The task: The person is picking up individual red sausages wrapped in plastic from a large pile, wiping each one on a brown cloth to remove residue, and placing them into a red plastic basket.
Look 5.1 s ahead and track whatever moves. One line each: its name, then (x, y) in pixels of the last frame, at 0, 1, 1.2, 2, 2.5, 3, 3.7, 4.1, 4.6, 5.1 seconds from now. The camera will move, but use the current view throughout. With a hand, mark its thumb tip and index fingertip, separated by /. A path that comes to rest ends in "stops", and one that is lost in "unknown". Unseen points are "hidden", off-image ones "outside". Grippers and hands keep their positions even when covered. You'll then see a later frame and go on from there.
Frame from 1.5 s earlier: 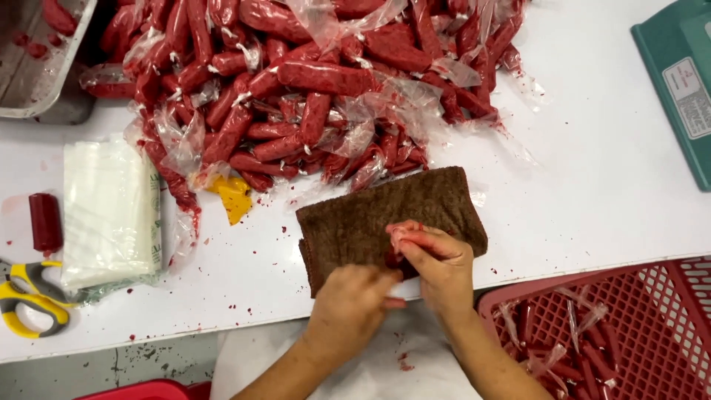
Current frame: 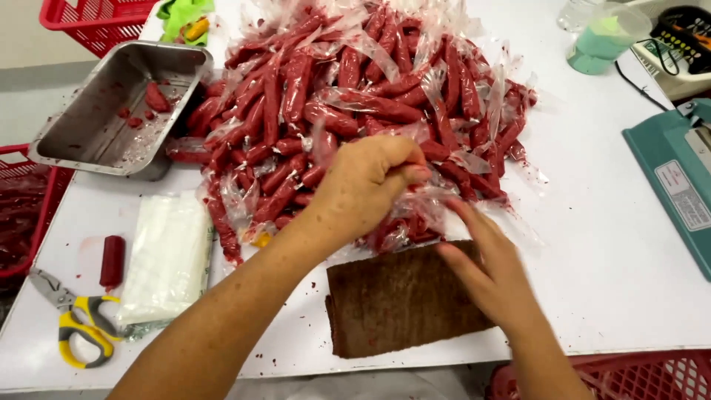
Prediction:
red sausage in plastic wrap: (398, 220) (391, 280) (390, 284) (384, 329) outside (384, 283) (414, 312) (417, 307) (420, 299) (497, 398)
red sausage in plastic wrap: hidden hidden hidden (360, 230) (360, 230) (360, 230) (360, 230) (360, 230) (360, 230) (369, 252)
left hand: (427, 176)/(425, 173) (394, 203)/(401, 233) (412, 232)/(414, 258) (366, 374)/(370, 393) (376, 394)/outside (396, 306)/(401, 327) (422, 331)/(404, 311) (428, 313)/(416, 303) (417, 286)/(426, 285) (357, 244)/(390, 227)
right hand: (441, 254)/(442, 222) (399, 267)/(386, 270) (394, 293)/(374, 287) outside/(370, 375) (427, 386)/outside (401, 305)/(399, 307) (411, 316)/(404, 308) (410, 304)/(412, 300) (419, 289)/(425, 276) (488, 378)/(469, 380)

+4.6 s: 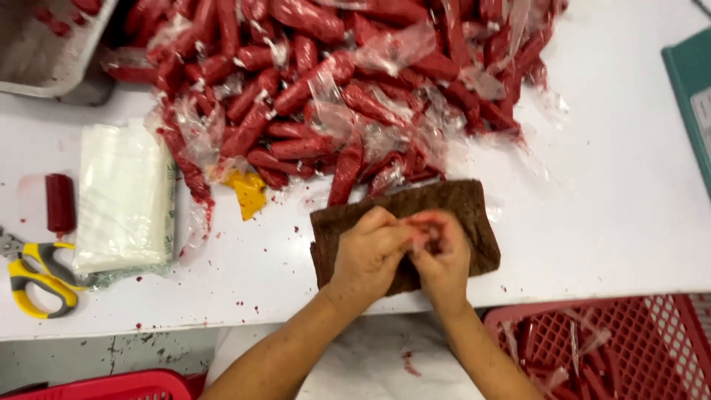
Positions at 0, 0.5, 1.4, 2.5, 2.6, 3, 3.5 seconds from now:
red sausage in plastic wrap: (412, 251) (485, 346) hidden hidden hidden hidden hidden
red sausage in plastic wrap: (347, 170) (357, 197) (375, 245) (381, 278) (382, 282) outside (366, 226)
left hand: (410, 238)/(420, 236) (342, 190)/(381, 170) (387, 165)/(405, 190) (353, 314)/(374, 347) (360, 326)/(360, 348) outside (392, 268)/(393, 287)
right hand: (411, 240)/(419, 224) (479, 328)/(458, 328) (393, 229)/(387, 229) (369, 330)/(363, 322) (378, 337)/(364, 329) outside (392, 253)/(389, 252)

